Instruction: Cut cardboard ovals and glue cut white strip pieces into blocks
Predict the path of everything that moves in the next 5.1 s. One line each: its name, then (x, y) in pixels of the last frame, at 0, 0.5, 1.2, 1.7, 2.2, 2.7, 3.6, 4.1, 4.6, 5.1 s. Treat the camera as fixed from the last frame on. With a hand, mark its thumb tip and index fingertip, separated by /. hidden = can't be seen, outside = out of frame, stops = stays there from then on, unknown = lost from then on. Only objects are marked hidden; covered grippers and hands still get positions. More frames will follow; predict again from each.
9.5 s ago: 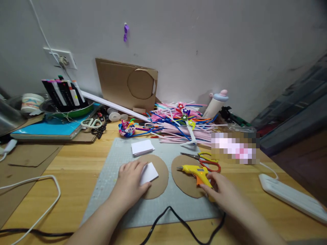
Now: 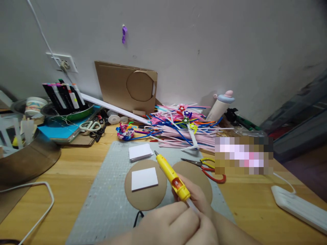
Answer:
yellow hot glue gun: hidden hidden (193, 167) (189, 169) (163, 178) (163, 178) (162, 177) (155, 183) (161, 179) (163, 175)
long translucent glue stick: (193, 206) (189, 197) (221, 216) (225, 208) (197, 219) (196, 224) (194, 223) (187, 225) (191, 223) (193, 222)
white rectangular card piece: (140, 151) (140, 151) (144, 149) (143, 144) (144, 164) (141, 165) (138, 160) (140, 163) (137, 161) (127, 153)
left hand: (206, 228)/(203, 232) (200, 220)/(201, 219) (144, 153)/(142, 144) (142, 148)/(146, 148) (137, 158)/(150, 159) (135, 160)/(148, 159) (132, 157)/(143, 155) (134, 158)/(147, 157) (131, 157)/(143, 155) (122, 152)/(132, 146)

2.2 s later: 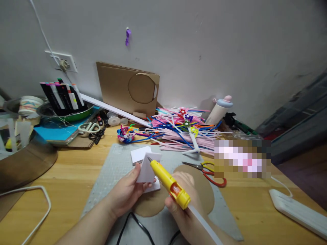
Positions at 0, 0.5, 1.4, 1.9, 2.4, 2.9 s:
yellow hot glue gun: (169, 183) (169, 183) (168, 183) (161, 188) (166, 184) (168, 180)
long translucent glue stick: (207, 227) (205, 232) (204, 231) (195, 233) (200, 231) (202, 230)
white rectangular card piece: (148, 168) (145, 170) (141, 164) (144, 167) (141, 165) (131, 157)
left hand: (140, 162)/(153, 163) (139, 164)/(151, 163) (135, 161)/(146, 158) (138, 162)/(150, 161) (134, 161)/(146, 159) (125, 156)/(135, 150)
right hand: (167, 196)/(167, 194) (162, 196)/(165, 196) (163, 194)/(162, 186) (157, 196)/(161, 200) (160, 192)/(166, 198) (164, 189)/(163, 183)

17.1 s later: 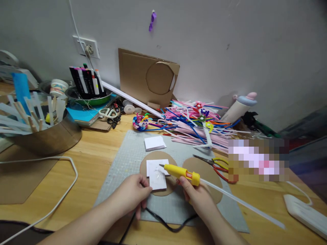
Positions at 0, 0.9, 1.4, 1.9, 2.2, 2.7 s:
yellow hot glue gun: hidden (182, 172) (184, 174) (196, 180) (183, 180) (183, 183)
long translucent glue stick: hidden (229, 183) (239, 190) (249, 211) (241, 204) (243, 206)
white rectangular card piece: (157, 176) (159, 172) (157, 171) (157, 167) (157, 170) (158, 171)
left hand: (152, 189)/(151, 189) (158, 182)/(153, 188) (154, 180)/(149, 182) (151, 173)/(146, 179) stops

